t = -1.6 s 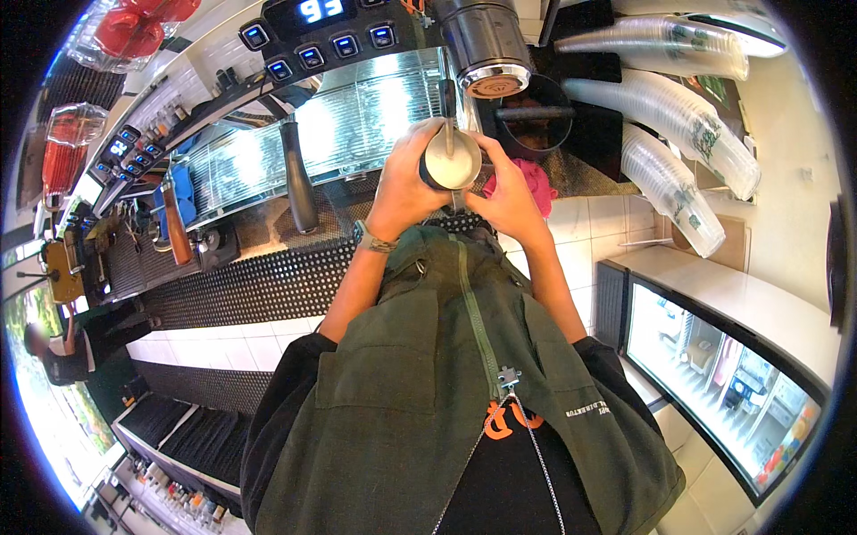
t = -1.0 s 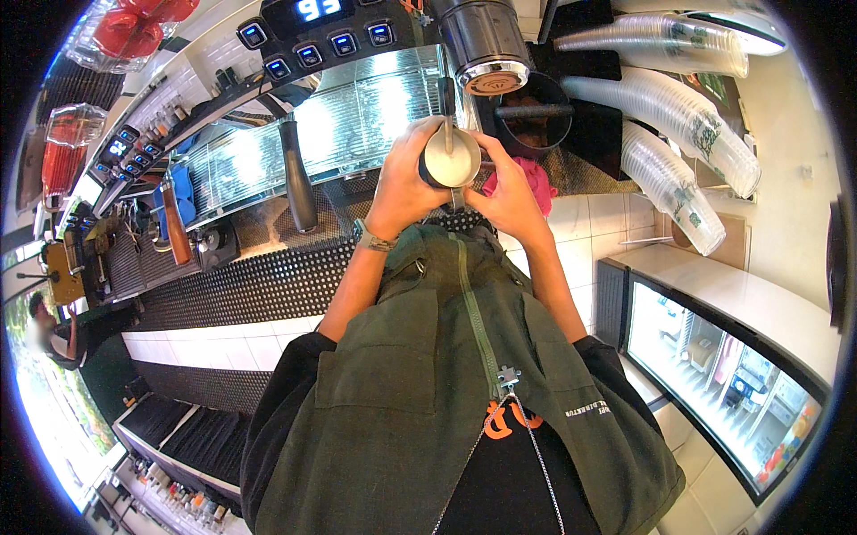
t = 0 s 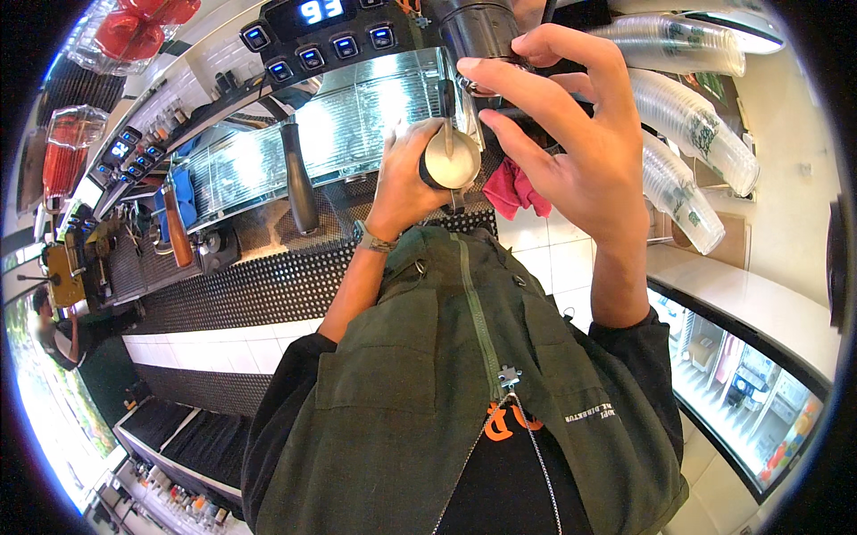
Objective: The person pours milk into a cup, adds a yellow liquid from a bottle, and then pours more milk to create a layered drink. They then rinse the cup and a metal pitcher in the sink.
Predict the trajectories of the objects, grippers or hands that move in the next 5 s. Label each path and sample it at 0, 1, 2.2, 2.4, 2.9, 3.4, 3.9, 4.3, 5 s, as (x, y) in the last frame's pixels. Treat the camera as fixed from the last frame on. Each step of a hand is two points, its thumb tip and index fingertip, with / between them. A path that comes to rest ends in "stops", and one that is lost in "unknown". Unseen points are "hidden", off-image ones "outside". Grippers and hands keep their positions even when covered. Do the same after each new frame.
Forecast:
black metal milk pitcher: (451, 159) (451, 159) (458, 192) stops
black steam knob with chrome cap: (489, 64) (494, 63) (494, 63) (494, 63) (494, 63) (497, 63) (501, 63) (504, 62) (535, 52)
left hand: (469, 182)/(448, 125) (474, 184)/(443, 122) (437, 197)/(425, 148) (443, 133)/(421, 133) (450, 113)/(430, 121) (431, 127)/(416, 132) (410, 133)/(402, 143) (413, 147)/(404, 157) (421, 177)/(412, 185)
right hand: (502, 109)/(476, 73) (494, 189)/(499, 189) (467, 231)/(467, 237) (466, 227)/(466, 233) (480, 211)/(481, 216) (488, 33)/(530, 27) (475, 93)/(476, 36) (488, 43)/(525, 12) (504, 73)/(481, 50)

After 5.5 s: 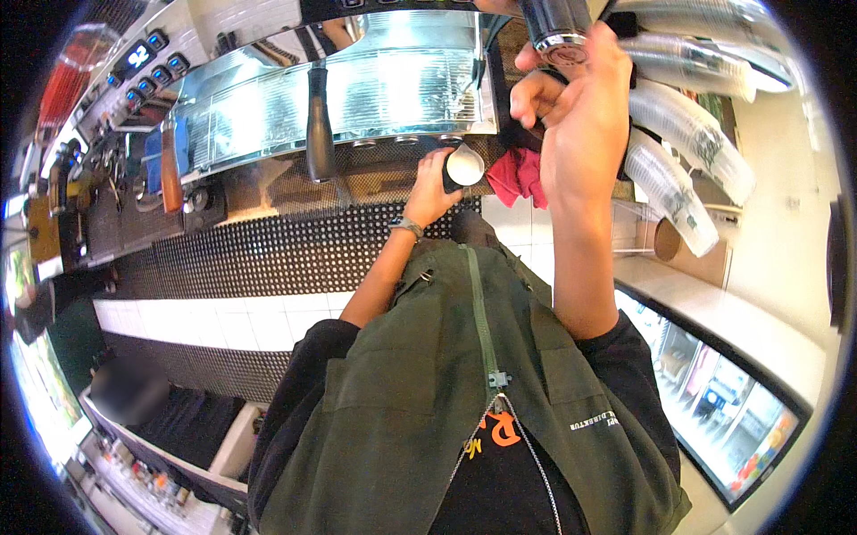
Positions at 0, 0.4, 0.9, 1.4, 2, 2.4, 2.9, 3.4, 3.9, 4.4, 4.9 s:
black metal milk pitcher: (463, 167) (455, 178) (386, 361) (343, 504) outside outside outside outside outside outside outside
long metal spoon: hidden hidden hidden hidden (309, 507) (309, 507) (308, 502) (317, 534) outside stops
left hand: (465, 188)/(452, 149) (474, 188)/(444, 160) (405, 346)/(358, 362) (339, 489)/(334, 506) outside outside outside outside outside outside outside
right hand: (613, 41)/(580, 49) (520, 203)/(519, 212) (396, 240)/(402, 240) (270, 394)/(273, 390) (286, 505)/(284, 501) (308, 506)/(303, 506) (307, 499)/(305, 498) (306, 534)/outside outside stops

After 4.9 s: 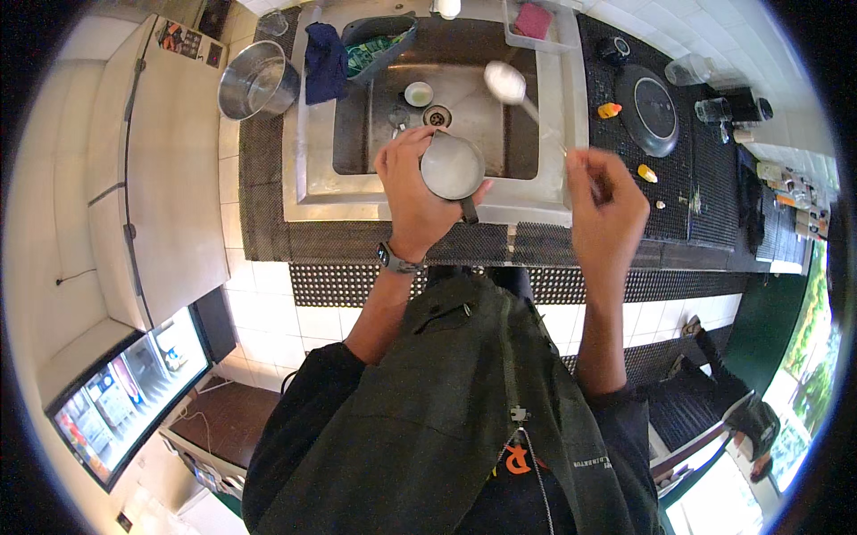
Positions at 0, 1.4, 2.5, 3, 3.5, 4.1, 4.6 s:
black metal milk pitcher: (451, 167) (464, 183) (439, 174) (455, 175) (433, 165) (443, 181) (464, 193)
long metal spoon: (532, 112) (495, 220) (477, 210) (459, 206) (484, 155) (547, 122) (501, 189)
left hand: (486, 185)/(440, 140) (489, 205)/(449, 151) (481, 182)/(419, 145) (495, 181)/(433, 147) (477, 171)/(413, 139) (477, 199)/(431, 153) (486, 216)/(454, 161)
right hand: (570, 160)/(572, 158) (535, 233)/(548, 237) (528, 252)/(521, 234) (488, 262)/(488, 239) (527, 222)/(528, 205) (579, 163)/(580, 159) (554, 194)/(560, 194)

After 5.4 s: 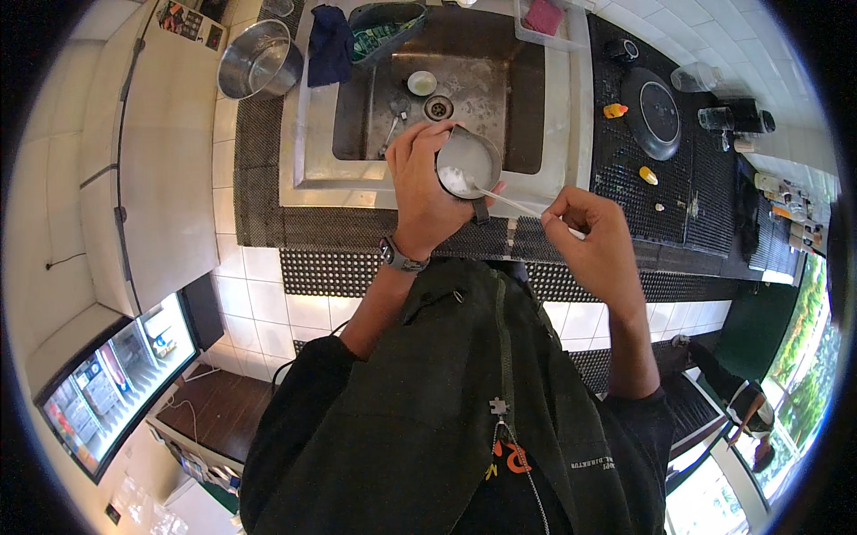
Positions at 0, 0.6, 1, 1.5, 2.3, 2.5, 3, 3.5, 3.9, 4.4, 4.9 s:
black metal milk pitcher: (467, 165) (443, 167) (441, 176) (450, 178) (428, 153) (431, 163) (438, 188) (511, 208) (566, 239) (602, 229) (610, 206)
long metal spoon: (501, 199) (534, 130) (511, 207) (468, 217) (523, 79) (512, 138) (521, 134) (558, 151) stops
left hand: (497, 188)/(455, 137) (483, 182)/(428, 139) (478, 190)/(425, 147) (485, 191)/(432, 148) (471, 168)/(408, 127) (473, 176)/(416, 133) (472, 198)/(427, 159) (537, 223)/(506, 182) (582, 261)/(566, 218) (608, 250)/(609, 205) (613, 224)/(617, 184)
right hand: (550, 219)/(556, 225) (548, 147)/(554, 150) (554, 234)/(563, 237) (496, 242)/(509, 242) (535, 132)/(543, 132) (523, 156)/(531, 156) (522, 158)/(523, 161) (553, 185)/(569, 171) (569, 251)/(580, 216) (604, 242)/(616, 210) (612, 222)/(624, 191)

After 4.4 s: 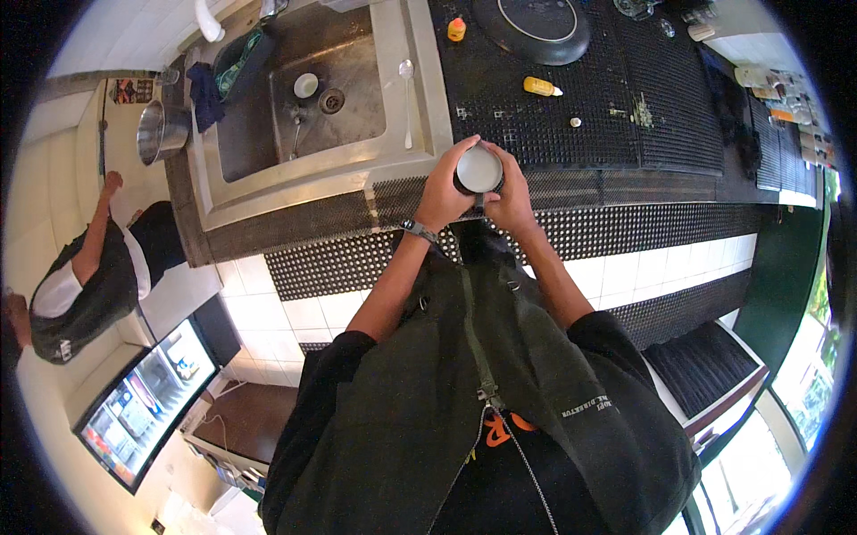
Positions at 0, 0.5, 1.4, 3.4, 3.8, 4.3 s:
black metal milk pitcher: (478, 171) (500, 134) (499, 127) (499, 131) stops
left hand: (496, 195)/(473, 139) (505, 161)/(490, 111) (506, 155)/(489, 107) (507, 157)/(484, 112) (514, 154)/(494, 109) (511, 158)/(493, 111)
right hand: (492, 186)/(489, 143) (507, 159)/(506, 117) (505, 152)/(505, 109) (506, 152)/(503, 112) (510, 147)/(512, 110) (512, 154)/(510, 113)

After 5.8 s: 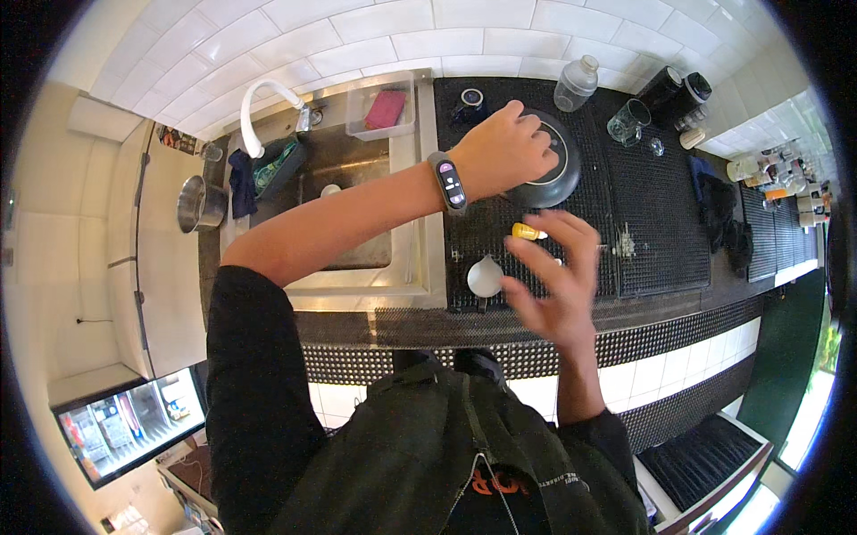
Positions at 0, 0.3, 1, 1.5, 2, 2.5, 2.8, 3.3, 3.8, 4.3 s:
dark cup with white interior: (470, 104) (470, 104) (470, 104) (472, 104) (380, 122) (390, 327) (407, 358) (396, 363) (414, 336) (427, 329)
small orange-yellow bottle with red tip: (456, 176) (456, 176) (456, 176) (456, 176) (470, 172) (461, 322) (438, 347) (432, 341) (460, 330) (458, 314)
left hand: (529, 162)/(533, 156) (535, 192)/(535, 182) (443, 124)/(442, 93) (472, 121)/(474, 89) (357, 131)/(400, 105) (336, 288)/(408, 262) (352, 305)/(425, 291) (349, 304)/(423, 291) (373, 283)/(445, 274) (389, 277)/(455, 272)
right hand: (517, 274)/(524, 242) (454, 283)/(449, 246) (593, 319)/(587, 322) (501, 212)/(506, 193) (464, 186)/(469, 166) (467, 339)/(470, 302) (450, 360)/(450, 330) (447, 354)/(444, 323) (468, 341)/(474, 313) (465, 327)/(472, 294)

